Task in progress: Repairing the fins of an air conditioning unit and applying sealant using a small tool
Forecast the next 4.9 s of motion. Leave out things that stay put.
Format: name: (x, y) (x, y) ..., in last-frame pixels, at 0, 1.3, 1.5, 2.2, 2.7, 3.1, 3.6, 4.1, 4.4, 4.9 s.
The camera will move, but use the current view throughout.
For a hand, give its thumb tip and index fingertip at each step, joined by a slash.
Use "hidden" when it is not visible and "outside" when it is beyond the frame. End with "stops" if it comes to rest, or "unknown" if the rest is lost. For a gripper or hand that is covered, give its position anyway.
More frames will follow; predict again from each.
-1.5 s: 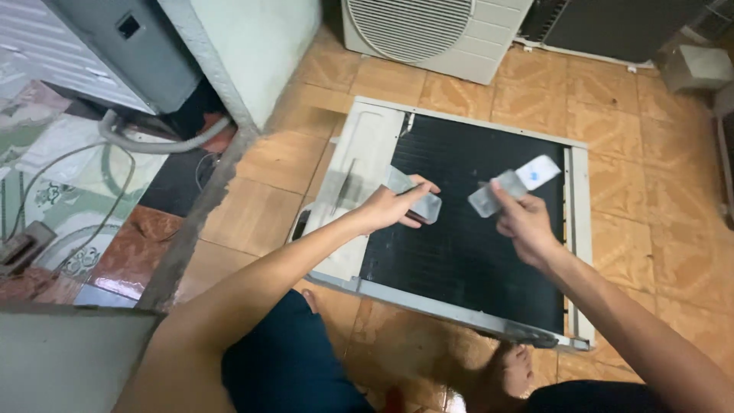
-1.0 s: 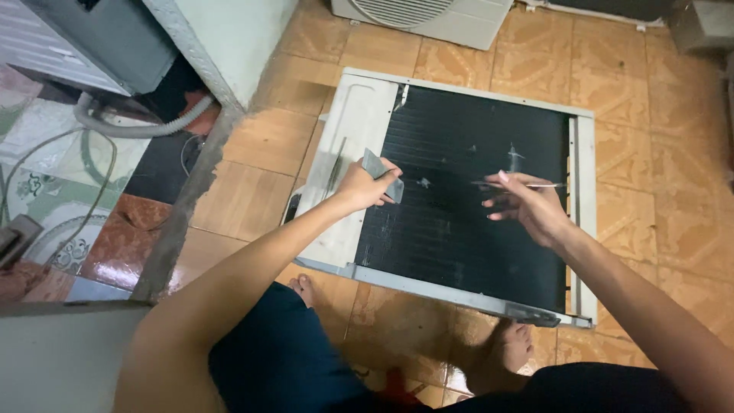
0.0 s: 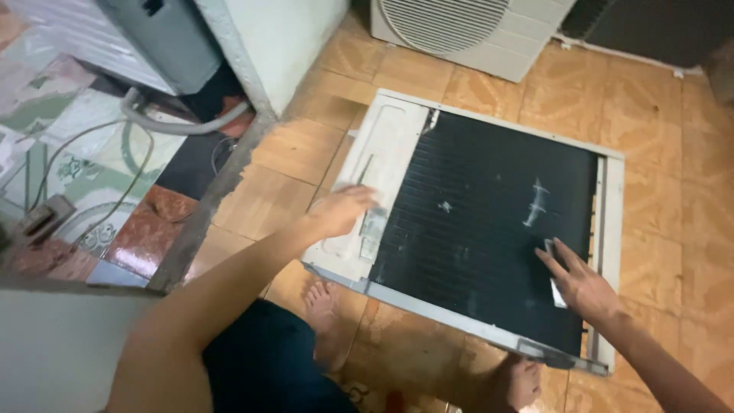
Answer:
thin metal tweezers: (364, 172) (487, 236) (483, 229) (469, 223) (471, 226) (470, 228) (469, 227) (467, 225) (465, 225) (470, 221)
metal plate with blue-marked white end: (555, 275) (542, 295) stops
left hand: (350, 215)/(373, 208) (394, 222)/(391, 198) (388, 221)/(390, 199) (385, 225)/(387, 211) stops
right hand: (557, 277)/(541, 249) (467, 235)/(471, 228) (459, 236)/(465, 232) (449, 238)/(452, 237) stops

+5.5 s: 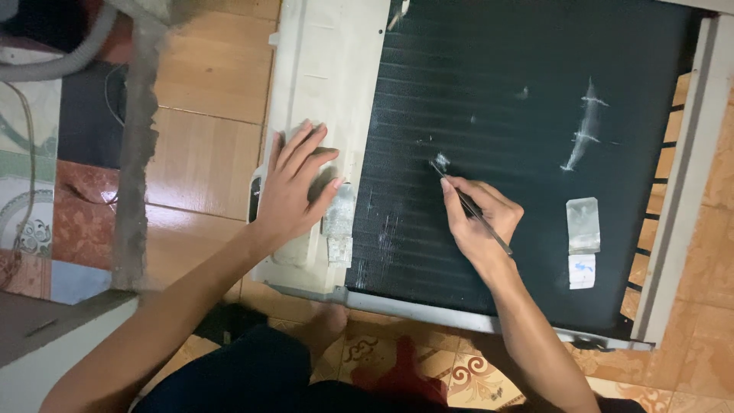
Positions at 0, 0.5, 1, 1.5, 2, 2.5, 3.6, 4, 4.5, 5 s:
thin metal tweezers: (471, 208) (469, 209) (457, 214) stops

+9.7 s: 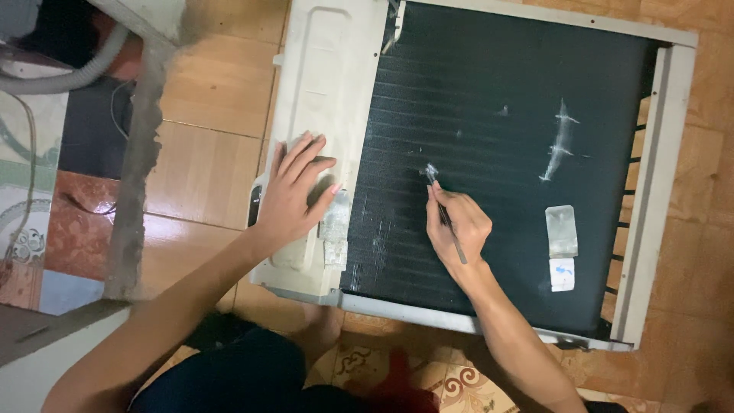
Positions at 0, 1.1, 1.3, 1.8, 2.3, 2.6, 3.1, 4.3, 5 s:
thin metal tweezers: (446, 218) (451, 214) (453, 214) (453, 217) (452, 215) (453, 212) (460, 211) stops

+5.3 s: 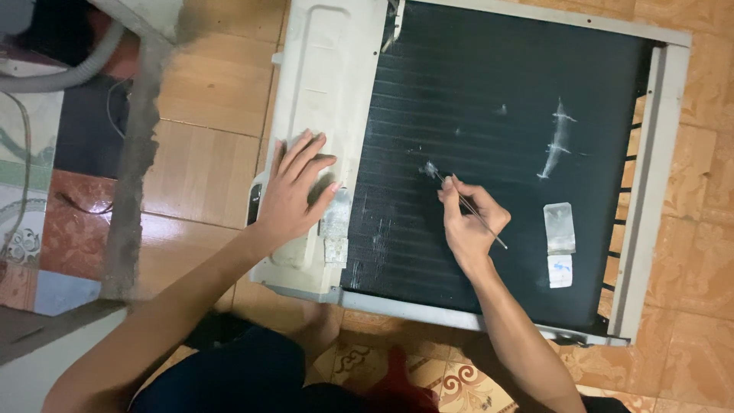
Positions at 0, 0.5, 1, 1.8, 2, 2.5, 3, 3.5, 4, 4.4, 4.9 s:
thin metal tweezers: (469, 209) (463, 211) (459, 213) (442, 218) (440, 215) (442, 211) (449, 214) (449, 215) (452, 212) (459, 215) (459, 218)
right hand: (449, 181)/(448, 180) (443, 184)/(441, 186) (439, 184)/(437, 189) (433, 186)/(430, 190) (434, 185)/(431, 189) (436, 183)/(432, 179) (440, 183)/(438, 179) (434, 181)/(432, 180) (436, 180)/(435, 175) (443, 186)/(441, 183) (442, 190)/(440, 190)

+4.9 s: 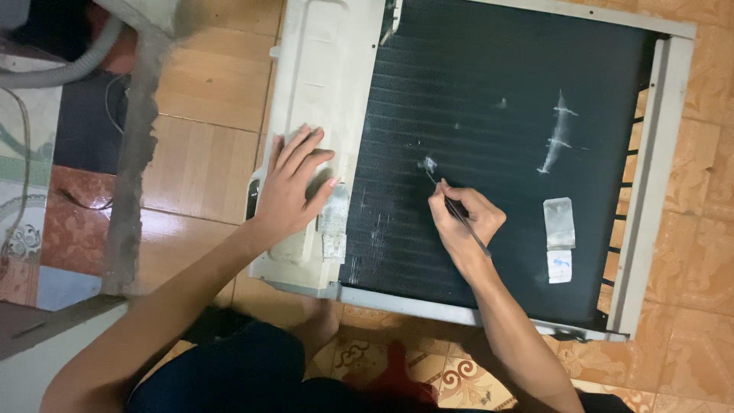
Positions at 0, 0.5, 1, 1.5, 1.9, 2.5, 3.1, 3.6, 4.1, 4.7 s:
right hand: (442, 186)/(440, 186) (440, 188)/(437, 191) (441, 189)/(438, 190) (438, 188)/(434, 190) (444, 185)/(438, 186) (439, 183)/(438, 183) (438, 180)/(436, 183) (437, 179)/(438, 175) (438, 176)/(439, 169) (426, 182)/(434, 174)

